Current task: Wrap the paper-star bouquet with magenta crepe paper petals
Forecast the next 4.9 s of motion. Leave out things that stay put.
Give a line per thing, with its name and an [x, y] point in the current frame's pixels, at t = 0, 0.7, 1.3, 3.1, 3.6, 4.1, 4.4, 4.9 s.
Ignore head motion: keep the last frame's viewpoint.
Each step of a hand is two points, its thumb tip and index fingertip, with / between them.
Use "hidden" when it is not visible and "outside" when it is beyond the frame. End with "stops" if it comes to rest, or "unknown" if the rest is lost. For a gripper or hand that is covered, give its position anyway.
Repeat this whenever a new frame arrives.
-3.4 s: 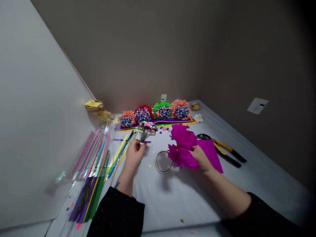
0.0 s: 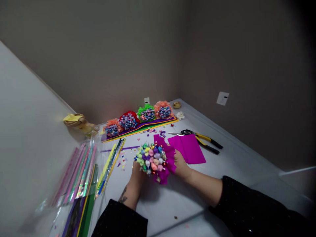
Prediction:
multicolored paper-star bouquet: hidden [150, 138] [150, 139] [153, 137] [152, 138] [139, 136] [144, 137] [146, 138]
magenta crepe paper petals: [166, 160] [159, 147] [160, 149] hidden hidden [175, 145] [163, 143] [160, 144]
right hand: [156, 160]/[159, 162] [157, 151]/[160, 155] [157, 153]/[159, 154] unknown

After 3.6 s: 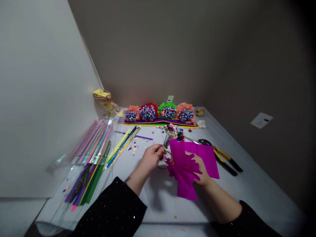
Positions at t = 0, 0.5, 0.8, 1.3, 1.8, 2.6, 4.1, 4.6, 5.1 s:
multicolored paper-star bouquet: [172, 134] [160, 128] [165, 130] [167, 131] [165, 132] [167, 138] [163, 134] [160, 135] [166, 142]
magenta crepe paper petals: hidden [195, 148] [182, 142] [178, 143] [180, 145] [179, 151] [174, 145] [172, 144] [179, 155]
left hand: [166, 149]/[164, 155] [160, 145]/[160, 144] [166, 149]/[165, 149] [171, 150]/[169, 148] [174, 154]/[172, 154] [169, 154]/[169, 150] [171, 150]/[164, 151] [172, 152]/[166, 147] [170, 157]/[167, 155]

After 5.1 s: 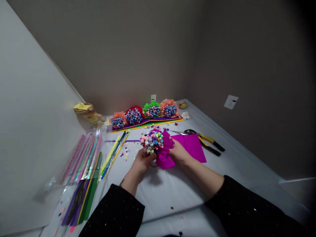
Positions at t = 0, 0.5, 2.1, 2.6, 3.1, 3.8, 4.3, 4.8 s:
multicolored paper-star bouquet: [152, 142] [154, 138] [154, 155] [155, 138] [156, 138] [148, 127] [153, 166] hidden
magenta crepe paper petals: [165, 151] [166, 150] [169, 159] [167, 149] [166, 150] [148, 141] [148, 141] hidden
left hand: [158, 154]/[156, 153] [159, 153]/[155, 153] [156, 162]/[153, 152] [157, 153]/[156, 154] [159, 154]/[156, 156] [154, 150]/[153, 149] [156, 152]/[154, 151] unknown
right hand: [159, 150]/[158, 144] [159, 152]/[158, 151] [157, 157]/[158, 155] [158, 151]/[158, 151] [158, 153]/[160, 153] [157, 147]/[154, 146] [158, 147]/[159, 148] [159, 146]/[160, 148]

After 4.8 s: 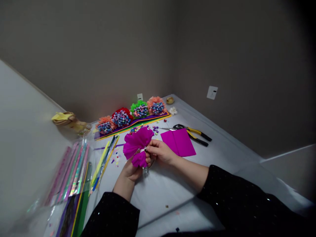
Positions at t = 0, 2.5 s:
right hand: [146, 148]/[149, 149] [133, 159]/[128, 155]

